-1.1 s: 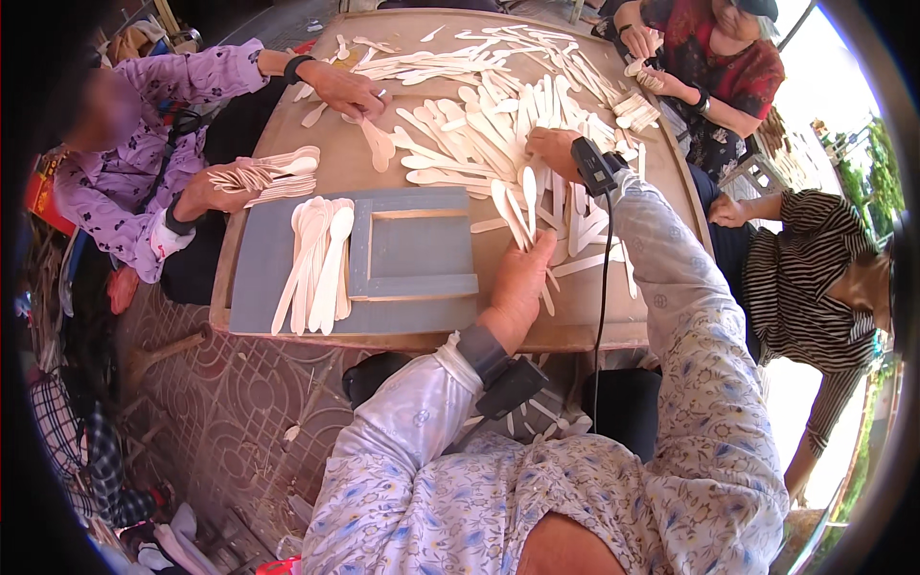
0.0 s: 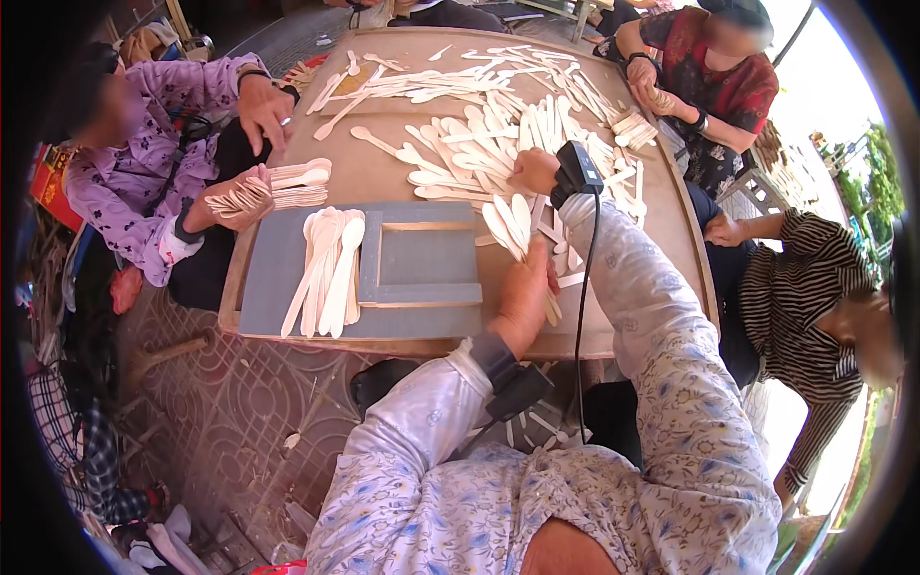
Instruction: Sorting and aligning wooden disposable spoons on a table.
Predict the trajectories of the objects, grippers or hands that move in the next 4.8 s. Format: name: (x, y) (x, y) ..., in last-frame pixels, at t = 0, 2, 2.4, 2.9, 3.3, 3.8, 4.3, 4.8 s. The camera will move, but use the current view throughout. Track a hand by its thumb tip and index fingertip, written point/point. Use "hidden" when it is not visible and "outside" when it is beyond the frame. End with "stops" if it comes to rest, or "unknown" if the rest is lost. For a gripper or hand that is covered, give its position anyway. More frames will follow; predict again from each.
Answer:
bunch of wooden spoons: (517, 239) (533, 243) (536, 241) (519, 240) (515, 234) (542, 227) (530, 238) (519, 234)
left hand: (542, 237)/(548, 271) (546, 234)/(565, 252) (556, 243)/(563, 253) (545, 243)/(551, 250) (551, 235)/(542, 243) (565, 239)/(566, 241) (556, 243)/(557, 247) (558, 240)/(555, 255)
right hand: (511, 185)/(519, 175) (577, 241)/(565, 233) (565, 169)/(581, 161) (560, 156)/(564, 153) (534, 174)/(542, 172) (557, 163)/(561, 163) (563, 182)/(580, 189) (565, 185)/(571, 184)

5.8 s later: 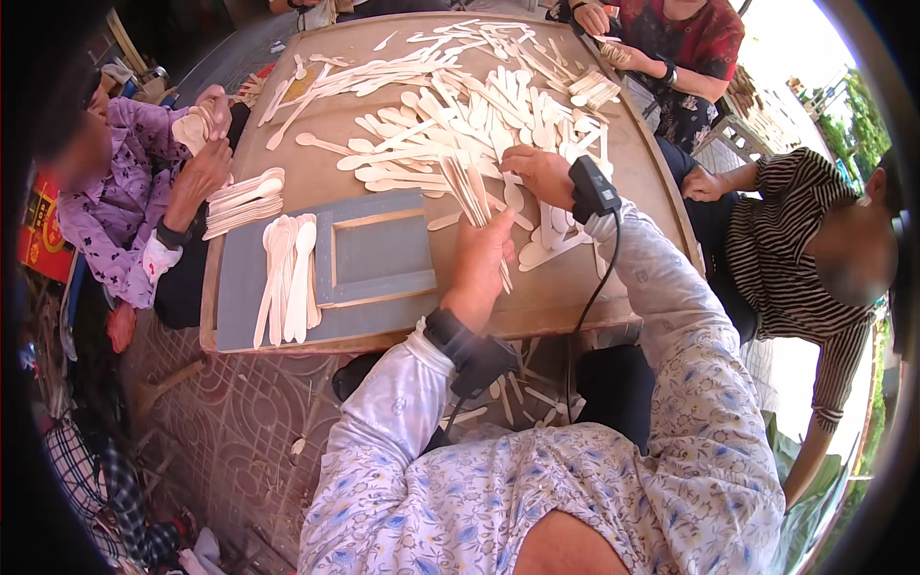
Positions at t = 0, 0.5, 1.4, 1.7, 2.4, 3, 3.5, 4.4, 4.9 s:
bunch of wooden spoons: (476, 208) (468, 204) (491, 213) (512, 222) (519, 217) (485, 222) (484, 227) (490, 221) (482, 219)
wooden spoon: hidden hidden hidden hidden (602, 237) (503, 249) (504, 259) (506, 251) (495, 251)
left hand: (509, 211)/(503, 211) (500, 209)/(498, 209) (522, 224)/(528, 226) (537, 233)/(530, 248) (541, 233)/(544, 229) (513, 229)/(516, 227) (517, 237)/(517, 236) (517, 221)/(518, 229) (513, 222)/(512, 223)
right hand: (517, 176)/(505, 170) (522, 140)/(518, 133) (546, 191)/(550, 191) (604, 172)/(598, 170) (578, 197)/(590, 196) (547, 192)/(540, 193) (504, 186)/(503, 188) (565, 184)/(573, 186) (535, 219)/(534, 219)

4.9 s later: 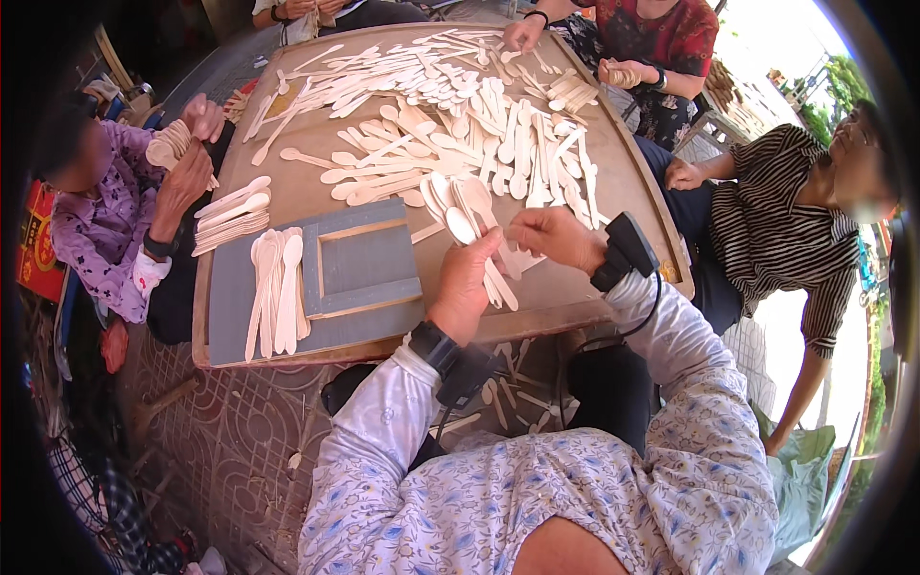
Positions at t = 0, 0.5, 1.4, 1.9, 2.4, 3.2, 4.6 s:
bunch of wooden spoons: (466, 227) (460, 223) (464, 207) (490, 187) (446, 210) (454, 213) (443, 240)
wooden spoon: hidden hidden (504, 120) (516, 150) hidden hidden hidden
left hand: (496, 229)/(496, 229) (494, 225)/(490, 225) (495, 213)/(490, 214) (509, 202)/(511, 192) (479, 204)/(471, 206) (482, 212)/(482, 218) (471, 229)/(469, 240)
right hand: (518, 224)/(517, 225) (531, 160)/(521, 158) (517, 153)/(529, 149) (540, 151)/(541, 147) (481, 155)/(489, 156) (513, 176)/(522, 172) (448, 180)/(458, 169)

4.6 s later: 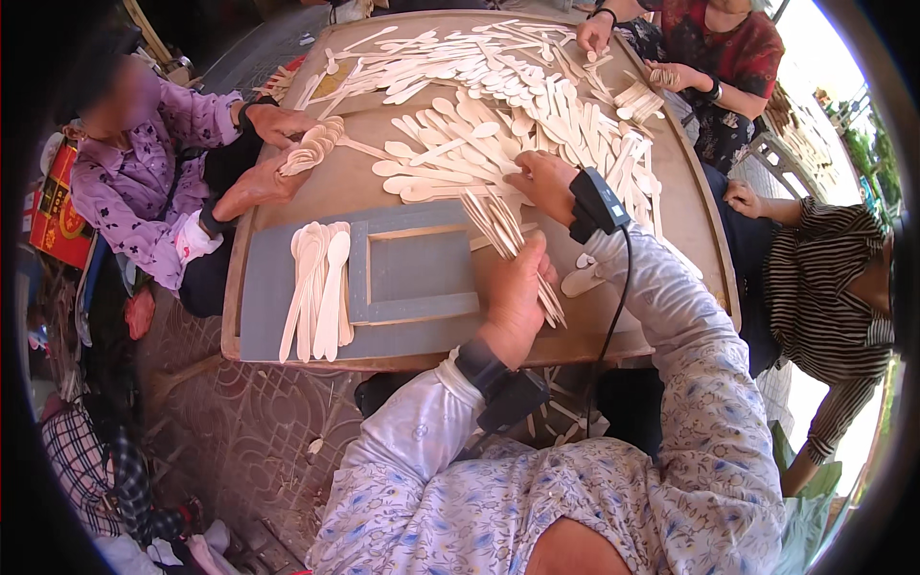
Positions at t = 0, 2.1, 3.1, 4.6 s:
bunch of wooden spoons: (509, 244) (544, 242) (509, 237) (583, 253)
left hand: (539, 236)/(536, 247) (570, 254)/(566, 253) (543, 237)/(541, 235) (588, 271)/(588, 254)
right hand: (514, 179)/(524, 168) (529, 178)/(530, 173) (506, 139)/(494, 130) (620, 237)/(595, 231)

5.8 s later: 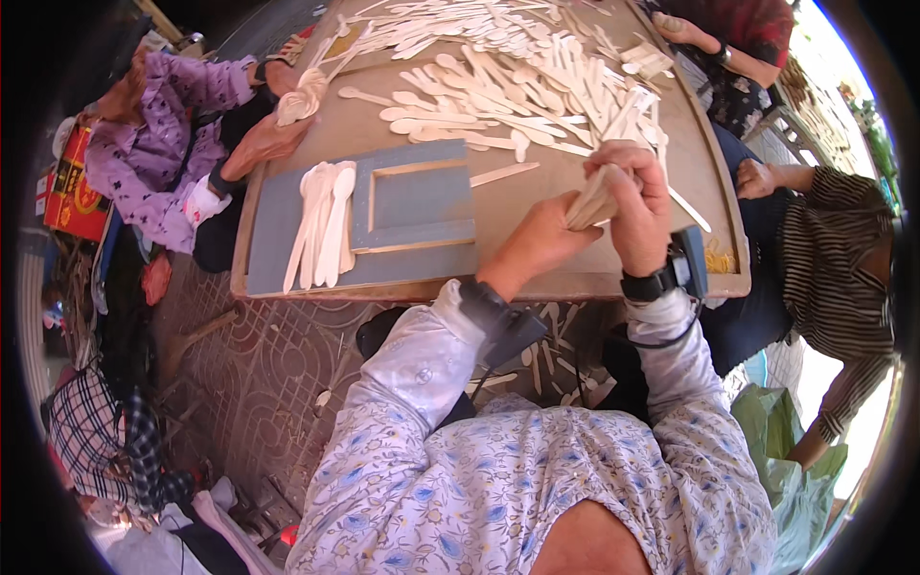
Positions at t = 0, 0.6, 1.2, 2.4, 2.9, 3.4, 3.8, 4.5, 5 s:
bunch of wooden spoons: (594, 201) (587, 186) (547, 177) (552, 197) (560, 193) (596, 199) (582, 201) (570, 194) (573, 190)
left hand: (601, 230)/(598, 209) (602, 219)/(600, 193) (566, 185)/(567, 192) (582, 203)/(586, 202) (575, 197)/(578, 196) (611, 213)/(617, 214) (598, 212)/(607, 215) (587, 205)/(597, 209) (586, 202)/(596, 207)
right hand: (610, 175)/(610, 164) (602, 174)/(598, 114) (628, 126)/(606, 123) (608, 226)/(618, 215) (608, 187)/(609, 190) (620, 197)/(620, 205) (602, 193)/(601, 199) (590, 187)/(594, 191) (592, 183)/(598, 189)

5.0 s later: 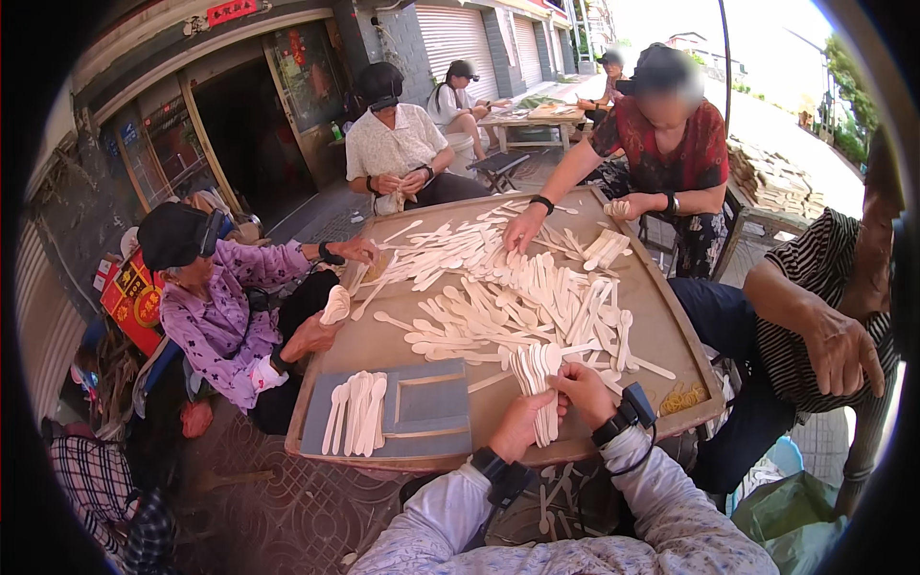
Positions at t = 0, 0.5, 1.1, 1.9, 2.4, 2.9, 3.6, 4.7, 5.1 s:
few wooden utensils: hidden hidden hidden hidden hidden (565, 364) (595, 362) (572, 374) (572, 375)
left hand: (551, 392)/(562, 394) (540, 396)/(551, 402) (533, 395)/(543, 396) (535, 392)/(545, 395) (543, 387)/(555, 390) (544, 393)/(552, 392) (542, 388)/(545, 385) (544, 387)/(552, 387) (545, 390)/(557, 388)
right hand: (552, 377)/(559, 380) (540, 383)/(548, 388) (535, 380)/(542, 383) (537, 378)/(543, 382) (558, 370)/(558, 376) (546, 381)/(555, 385) (595, 341)/(591, 347) (551, 376)/(551, 383) (554, 377)/(551, 384)

